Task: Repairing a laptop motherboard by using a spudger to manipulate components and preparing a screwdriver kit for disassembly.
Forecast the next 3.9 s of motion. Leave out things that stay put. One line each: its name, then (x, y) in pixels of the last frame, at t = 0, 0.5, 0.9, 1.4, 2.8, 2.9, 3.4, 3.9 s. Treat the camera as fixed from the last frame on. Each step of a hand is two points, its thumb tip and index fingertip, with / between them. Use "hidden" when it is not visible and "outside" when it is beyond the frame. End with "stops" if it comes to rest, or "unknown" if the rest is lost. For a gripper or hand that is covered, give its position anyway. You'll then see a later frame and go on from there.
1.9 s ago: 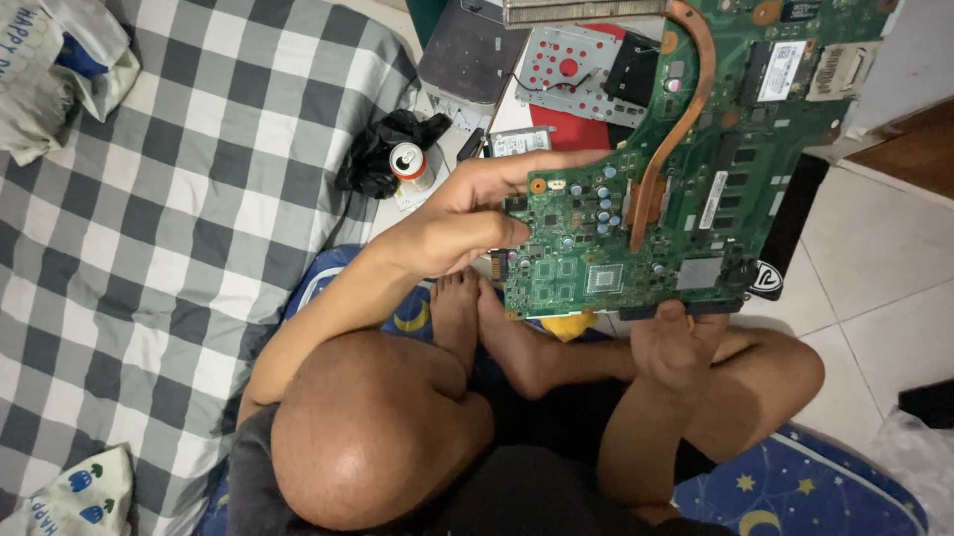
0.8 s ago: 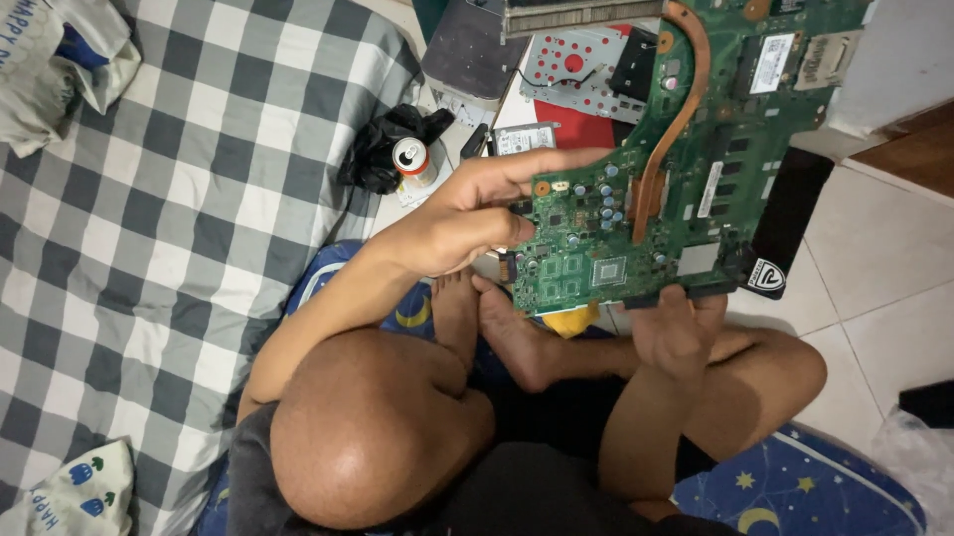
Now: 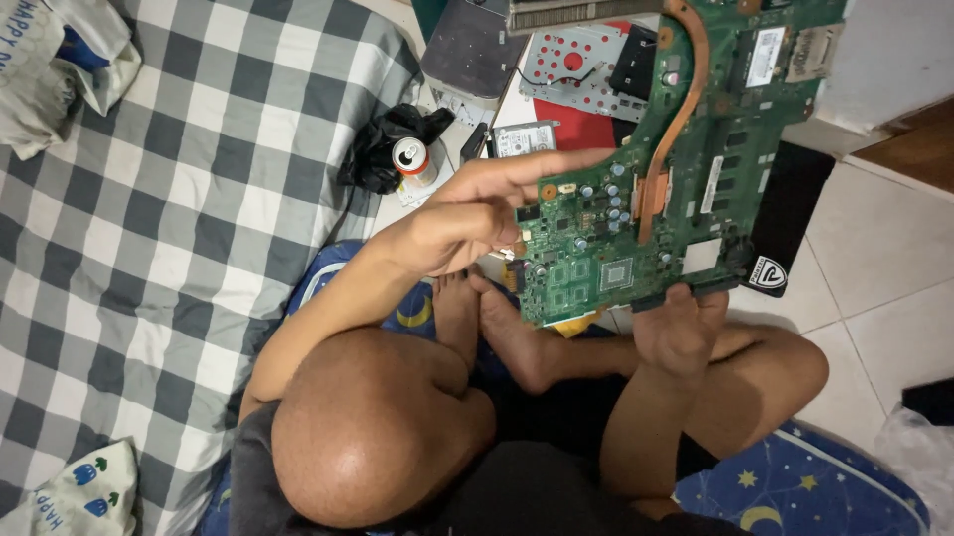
green laptop motherboard: (683, 161) (683, 162) (685, 163) (694, 154) (660, 171) (659, 171) (668, 171) (667, 172)
left hand: (508, 236)/(591, 154) (499, 248)/(592, 156) (510, 246)/(590, 156) (520, 225)/(594, 137) (558, 266)/(577, 138) (557, 263)/(575, 139) (553, 263)/(582, 133) (552, 249)/(572, 135)
right hand: (675, 276)/(707, 223) (675, 278)/(711, 222) (681, 283)/(716, 228) (686, 283)/(716, 221) (669, 266)/(667, 213) (671, 262)/(665, 215) (676, 267)/(679, 215) (679, 272)/(684, 218)

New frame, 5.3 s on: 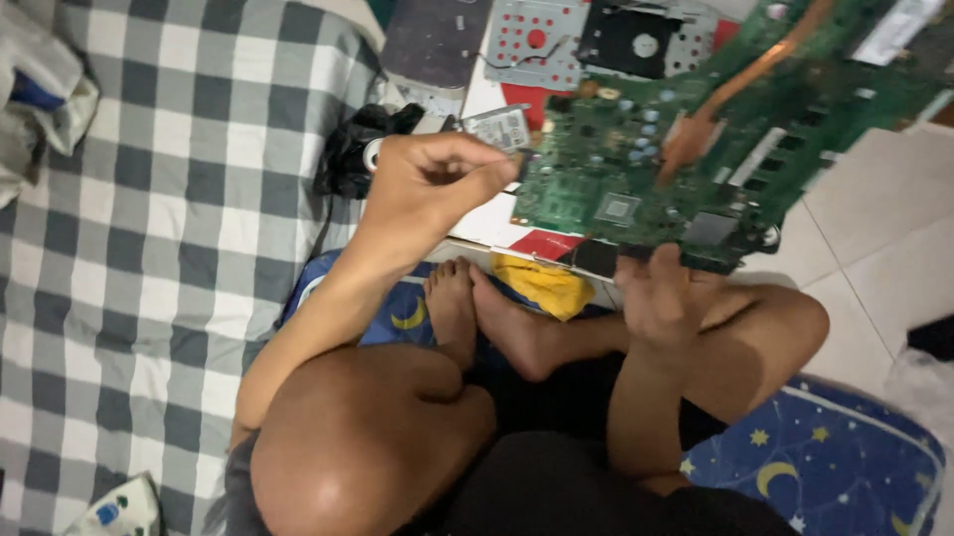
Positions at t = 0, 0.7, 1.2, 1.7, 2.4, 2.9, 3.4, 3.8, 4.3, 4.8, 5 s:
green laptop motherboard: (727, 127) (731, 132) (640, 139) (550, 162) (550, 154) (573, 212) (572, 220) (574, 216) (573, 216) (556, 250) (560, 236)
small orange brush: hidden hidden hidden hidden (691, 200) (655, 250) (647, 244) (638, 249) (637, 251) (653, 247) (648, 240)
left hand: (513, 173)/(517, 164) (509, 177)/(511, 156) (496, 154)/(510, 114) (499, 170)/(485, 191) (508, 177)/(478, 182) (544, 221)/(580, 205) (538, 227)/(582, 198) (538, 220)/(581, 197) (538, 219)/(579, 197) (531, 240)/(565, 214) (538, 229)/(578, 205)
right hand: (662, 252)/(657, 250) (649, 241)/(660, 248) (622, 251)/(632, 219) (608, 249)/(615, 212) (672, 216)/(702, 191) (673, 250)/(635, 241) (652, 244)/(612, 256) (653, 241)/(618, 244) (658, 244)/(623, 246) (671, 244)/(631, 241) (665, 242)/(628, 233)

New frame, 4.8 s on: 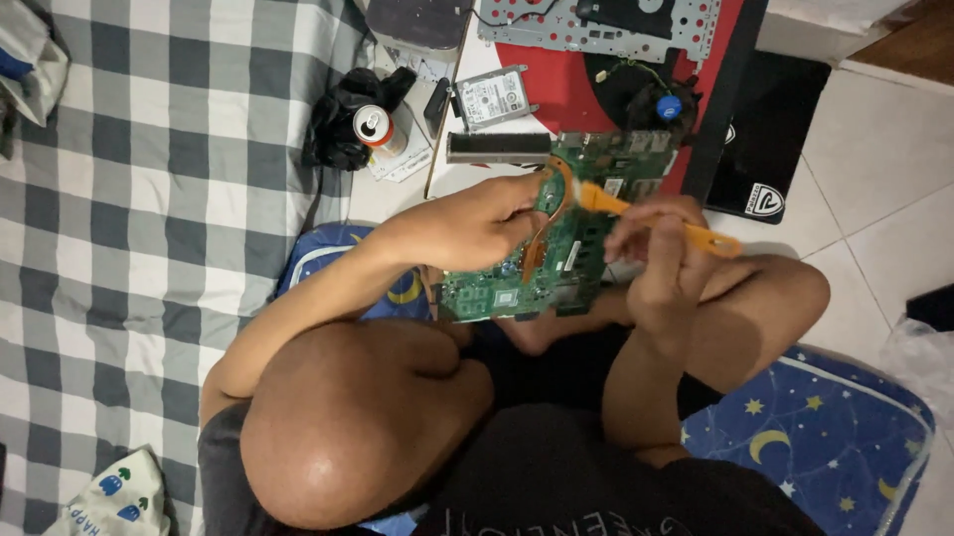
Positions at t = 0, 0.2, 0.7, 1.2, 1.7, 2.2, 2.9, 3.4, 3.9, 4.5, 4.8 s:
green laptop motherboard: (555, 223) (558, 208) (560, 184) (554, 194) (556, 168) (564, 171) (552, 179) (564, 184) (562, 187) (556, 168) (557, 174)
small orange brush: (656, 219) (651, 212) (630, 224) (631, 223) (616, 250) (623, 232) (596, 250) (601, 252) (597, 257) (581, 268) (587, 261)
left hand: (528, 213)/(564, 185) (535, 201)/(578, 175) (523, 185)/(562, 160) (515, 195)/(553, 181) (531, 162)/(500, 177) (550, 158)/(536, 171) (529, 173)/(554, 168) (521, 188)/(559, 169) (527, 189)/(567, 169) (527, 157)/(504, 171) (528, 162)/(518, 177)
right hand: (676, 216)/(633, 213) (670, 214)/(630, 204) (642, 224)/(603, 219) (643, 218)/(605, 222) (623, 240)/(590, 245) (621, 224)/(589, 240) (595, 242)/(564, 248) (607, 245)/(572, 250) (599, 249)/(566, 260) (576, 265)/(551, 267) (578, 266)/(552, 262)

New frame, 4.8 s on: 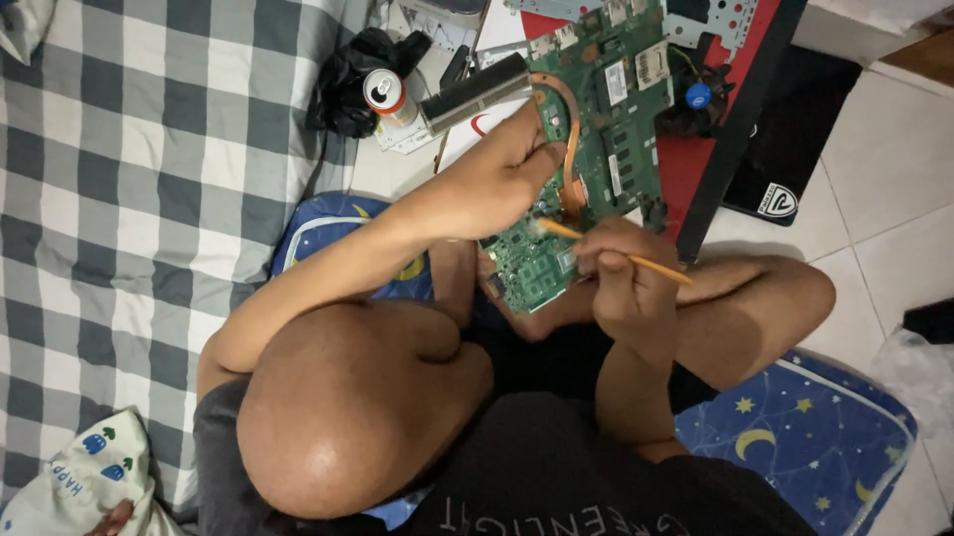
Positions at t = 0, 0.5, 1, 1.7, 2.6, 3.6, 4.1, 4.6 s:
green laptop motherboard: (590, 155) (595, 154) (598, 154) (595, 185) (514, 148) (545, 194) (530, 192) (532, 195)
small orange brush: (614, 250) (614, 255) (612, 260) (662, 246) (791, 388) (725, 319) (640, 189) (612, 176)
left hand: (560, 140)/(548, 156) (568, 149)/(574, 152) (574, 153)/(570, 167) (561, 186)/(596, 178) (495, 135)/(471, 125) (551, 176)/(524, 171) (538, 183)/(511, 163) (532, 188)/(511, 168)
right hand: (606, 255)/(575, 248) (618, 253)/(580, 255) (591, 250)/(576, 259) (654, 220)/(628, 251) (801, 363)/(785, 424) (671, 327)/(656, 326) (643, 195)/(633, 196) (599, 206)/(605, 186)

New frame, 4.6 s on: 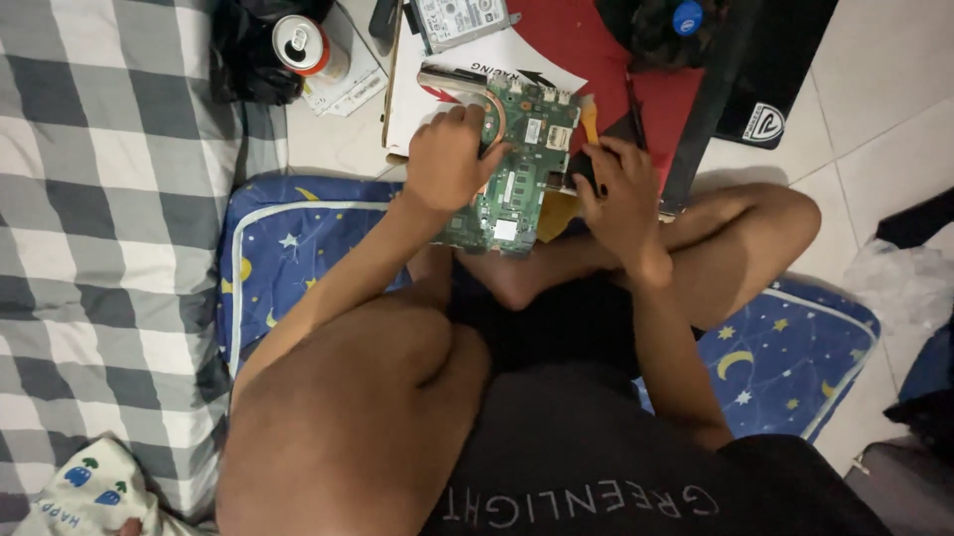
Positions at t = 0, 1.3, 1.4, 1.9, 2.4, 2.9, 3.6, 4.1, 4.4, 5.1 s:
black screwdriver handle: (637, 113) (650, 132) (651, 133) (610, 157) (647, 180) (632, 196) (622, 168) (626, 173) (627, 173) (656, 203)
black screwdriver kit case: (383, 18) (348, 16) (328, 22) (395, 155) (567, 300) (553, 297) (536, 284) (544, 285) (541, 282) (521, 292)
small metal screwdriver bit: hidden (636, 86) (640, 88) (661, 78) (694, 124) (674, 151) (661, 134) (663, 128) (657, 136) (657, 136)
left hand: (502, 153)/(475, 132) (347, 27)/(341, 2) (320, 19)/outside outside/(450, 49) (630, 227)/(586, 259) (609, 234)/(554, 260) (582, 202)/(557, 243) (592, 200)/(546, 248) (587, 200)/(544, 245) (580, 207)/(567, 229)
right hand: (580, 170)/(586, 147) (659, 151)/(653, 133) (658, 152)/(653, 133) (625, 150)/(609, 125) (653, 164)/(637, 148) (684, 152)/(673, 151) (663, 129)/(663, 130) (664, 129)/(662, 126) (692, 129)/(675, 123) (712, 167)/(677, 167)

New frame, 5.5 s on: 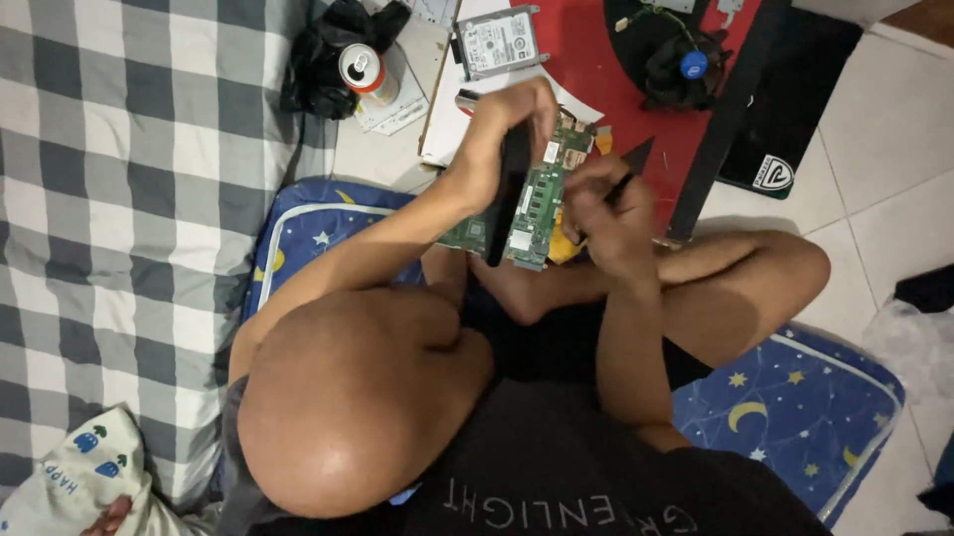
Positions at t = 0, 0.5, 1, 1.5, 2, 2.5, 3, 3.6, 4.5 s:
black screwdriver handle: (616, 191) (597, 189) (673, 186) (701, 193) (610, 186) (624, 181) stops
black screwdriver kit case: (507, 194) (540, 130) (591, 143) (583, 129) (497, 124) (501, 148) (501, 161) (503, 155) (493, 150)
left hand: (531, 99)/(545, 142) (485, 27)/(524, 59) (537, 81)/(545, 82) (482, 40)/(520, 43) (428, 36)/outside (431, 56)/(543, 31) (424, 44)/(547, 18) (412, 48)/(528, 8) (412, 45)/(531, 3)
right hand: (575, 191)/(571, 188) (553, 185)/(560, 176) (624, 179)/(631, 140) (654, 187)/(652, 148) (604, 198)/(585, 162) (611, 188)/(617, 176) (600, 189)/(620, 170) (537, 239)/(523, 199) (537, 247)/(528, 230)

